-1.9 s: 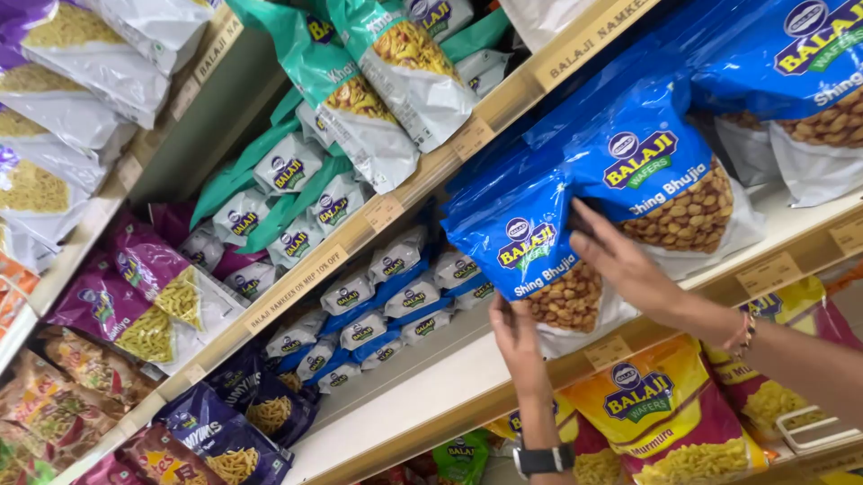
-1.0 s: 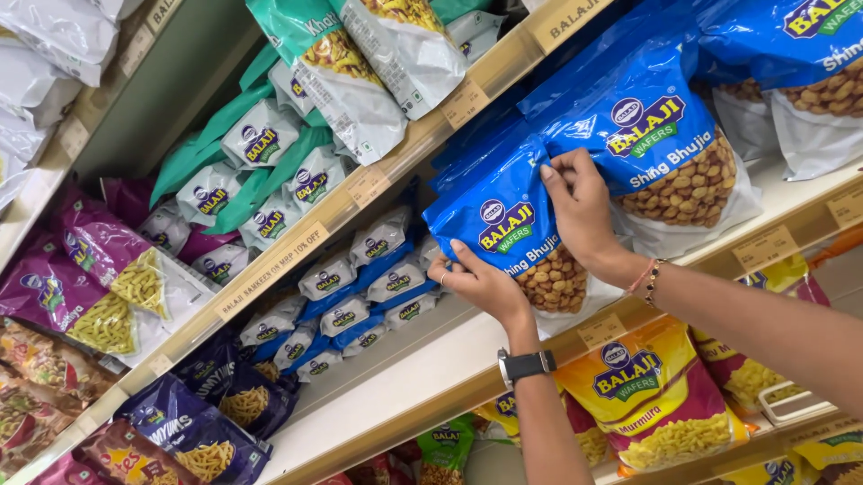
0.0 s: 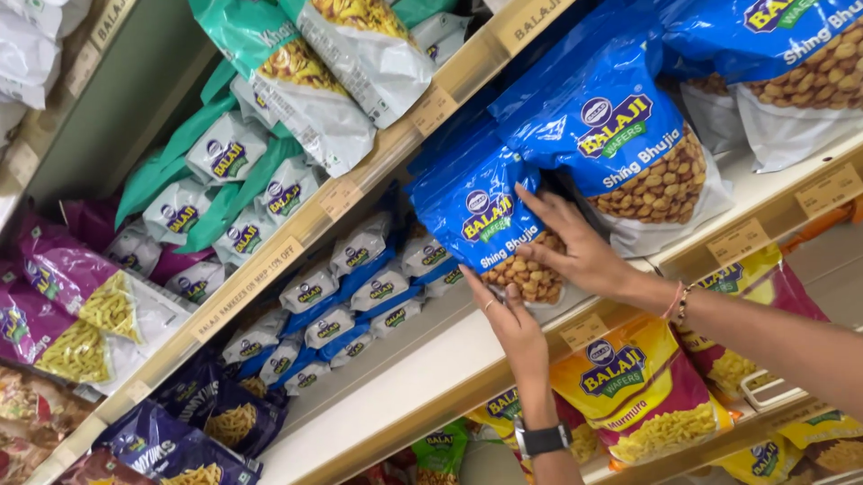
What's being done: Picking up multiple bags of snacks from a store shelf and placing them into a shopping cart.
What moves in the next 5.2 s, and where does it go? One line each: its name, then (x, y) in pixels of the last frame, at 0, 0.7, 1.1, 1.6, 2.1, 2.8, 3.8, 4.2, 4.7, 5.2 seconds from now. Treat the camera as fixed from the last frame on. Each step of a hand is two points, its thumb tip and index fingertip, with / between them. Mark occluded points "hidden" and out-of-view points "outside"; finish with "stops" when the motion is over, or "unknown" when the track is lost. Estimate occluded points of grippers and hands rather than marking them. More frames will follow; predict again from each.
large blue Shing Bhujia bag: (502, 232) (510, 223) (504, 228) (510, 223) (492, 225) (518, 191) stops
left hand: (506, 285)/(461, 269) (558, 291)/(478, 257) (470, 228)/(457, 219) (480, 247)/(463, 231) (497, 248)/(447, 241) (847, 389)/(798, 327) outside outside outside outside
right hand: (521, 253)/(518, 187) (551, 250)/(565, 187) (526, 263)/(540, 195) (539, 218)/(538, 196) (537, 223)/(551, 192) (846, 407)/outside outside outside outside outside

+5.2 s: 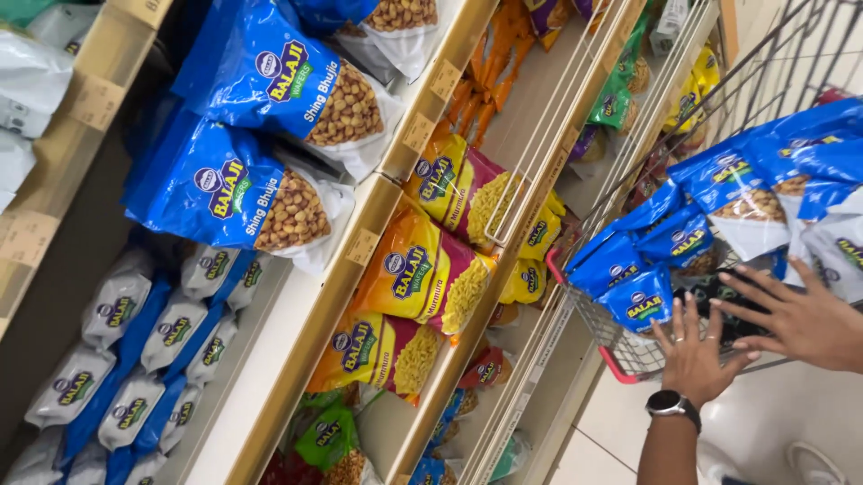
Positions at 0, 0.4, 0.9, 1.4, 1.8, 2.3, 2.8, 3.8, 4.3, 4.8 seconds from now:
small blue Shing Bhujia bag: (116, 303) (116, 303) (116, 303) (116, 303) (116, 303) (116, 303) (116, 303) (138, 347) (135, 343) (179, 376)
left hand: (768, 359)/(710, 302) (724, 396)/(677, 344) (704, 444)/(660, 395) outside/(644, 461) outside/(612, 478) outside (517, 472)/(490, 458) (155, 435)/(134, 429) (142, 443)/(131, 432) (127, 463)/(162, 399)
right hand: (740, 351)/(715, 300) (707, 400)/(677, 351) (693, 456)/(657, 407) outside/(623, 456) outside outside outside (121, 358)/(120, 355) (118, 343)/(103, 348) (204, 408)/(196, 407)

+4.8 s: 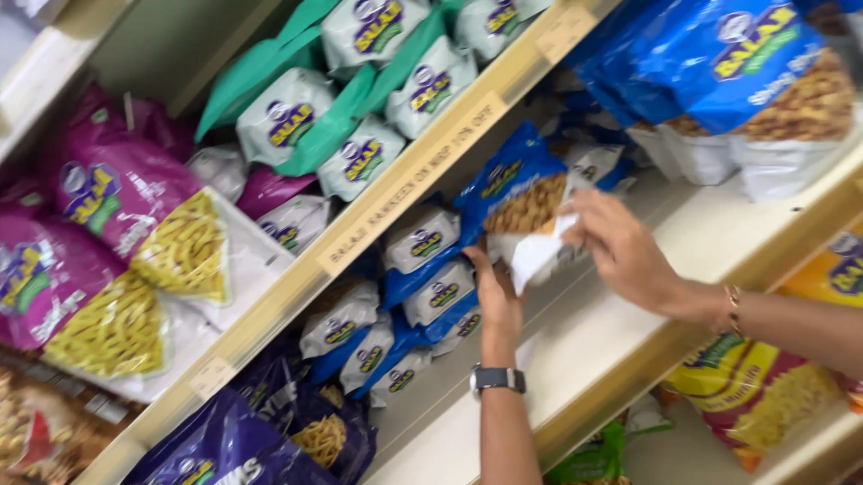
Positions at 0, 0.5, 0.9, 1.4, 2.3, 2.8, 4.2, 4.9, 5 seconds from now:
small blue Shing Bhujia bag: (526, 209) (541, 256) (723, 449) outside hidden hidden hidden hidden hidden
small blue Shing Bhujia bag: (421, 237) (421, 237) (421, 237) (421, 237) (421, 237) (421, 237) (430, 231) (618, 416) outside
left hand: (468, 251)/(490, 226) (536, 275)/(524, 263) outside/(621, 423) outside outside/(720, 481) (464, 315)/(423, 304) (387, 282)/(391, 275) (578, 436)/(518, 409) outside/(570, 464)
right hand: (584, 227)/(578, 222) (588, 278)/(594, 218) outside/(776, 367) outside outside (514, 307)/(500, 278) (456, 211)/(471, 195) (631, 390)/(621, 341) (709, 465)/(688, 407)

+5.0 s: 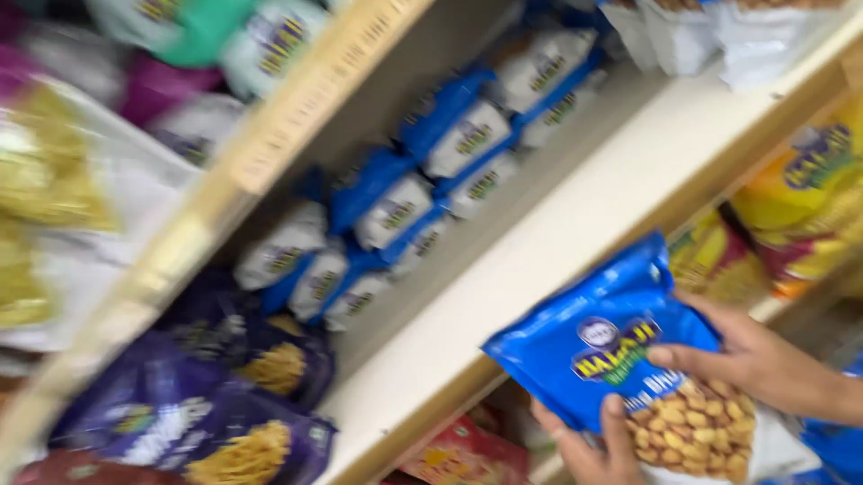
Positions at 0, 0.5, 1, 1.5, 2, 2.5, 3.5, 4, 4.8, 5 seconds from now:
small blue Shing Bhujia bag: (641, 384) outside outside outside hidden hidden hidden hidden hidden hidden
small blue Shing Bhujia bag: (367, 186) (367, 186) (367, 186) (367, 186) (367, 186) (367, 203) (381, 224) (424, 264) outside outside
left hand: (611, 399)/(539, 374) outside/(748, 472) outside/(712, 479) outside (574, 375)/(563, 352) (394, 252)/(367, 222) (398, 278)/(391, 276) (404, 279)/(407, 275) outside outside
right hand: (663, 360)/(647, 313) (841, 480)/(859, 459) outside/(808, 456) outside/(824, 453) (639, 370)/(615, 343) (421, 234)/(395, 219) (419, 200)/(425, 193) (435, 267)/(423, 198) outside/(801, 433) outside/(829, 440)

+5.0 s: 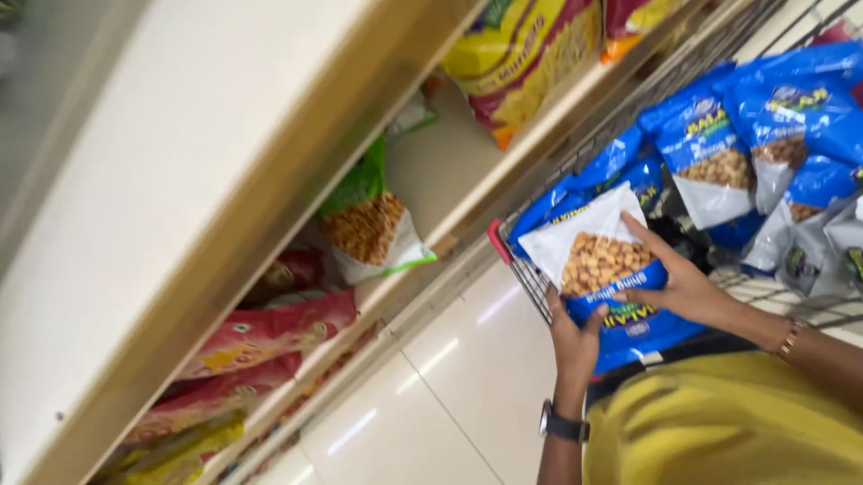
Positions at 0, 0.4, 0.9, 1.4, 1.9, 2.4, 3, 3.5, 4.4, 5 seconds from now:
small blue Shing Bhujia bag: outside outside outside outside outside outside (48, 119) (245, 271) (571, 299) (573, 295)
left hand: (605, 307)/(551, 281) (595, 298)/(550, 278) (617, 299)/(569, 283) (465, 262)/(445, 235) (107, 193)/outside (10, 204)/(21, 189) (73, 185)/(92, 163) (330, 361)/(196, 304) (567, 339)/(523, 313) (593, 327)/(551, 301)
right hand: (621, 301)/(625, 219) (606, 292)/(611, 224) (628, 293)/(627, 225) (522, 239)/(503, 181) (77, 120)/outside (14, 97)/outside (124, 140)/(100, 52) (435, 308)/(341, 150) (588, 346)/(572, 281) (593, 349)/(573, 262)

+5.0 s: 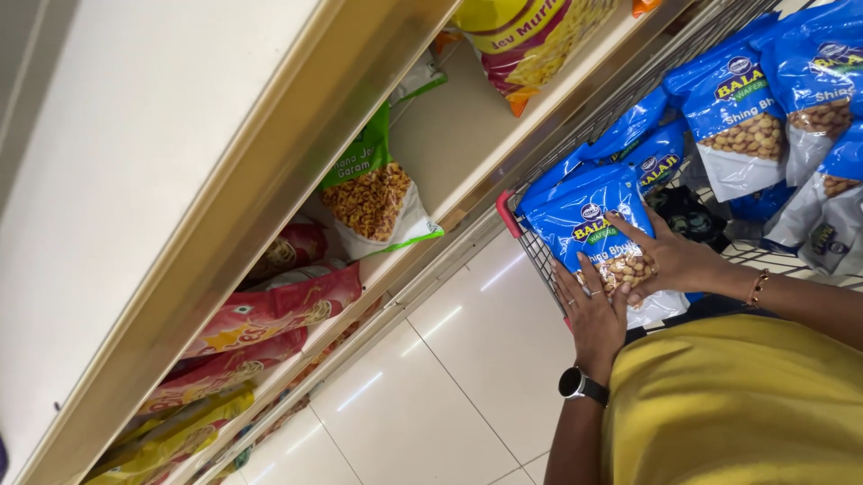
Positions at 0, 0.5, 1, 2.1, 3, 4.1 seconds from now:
black patterned cloth: (688, 216) (688, 216) (707, 208) (674, 249) (556, 250) hidden
left hand: (626, 284)/(578, 256) (624, 294)/(579, 266) (730, 272)/(729, 238) (640, 291)/(627, 264) (545, 220)/(515, 204) outside
right hand: (626, 308)/(606, 212) (628, 283)/(626, 215) (701, 239)/(693, 227) (690, 282)/(671, 265) (558, 240)/(533, 206) unknown

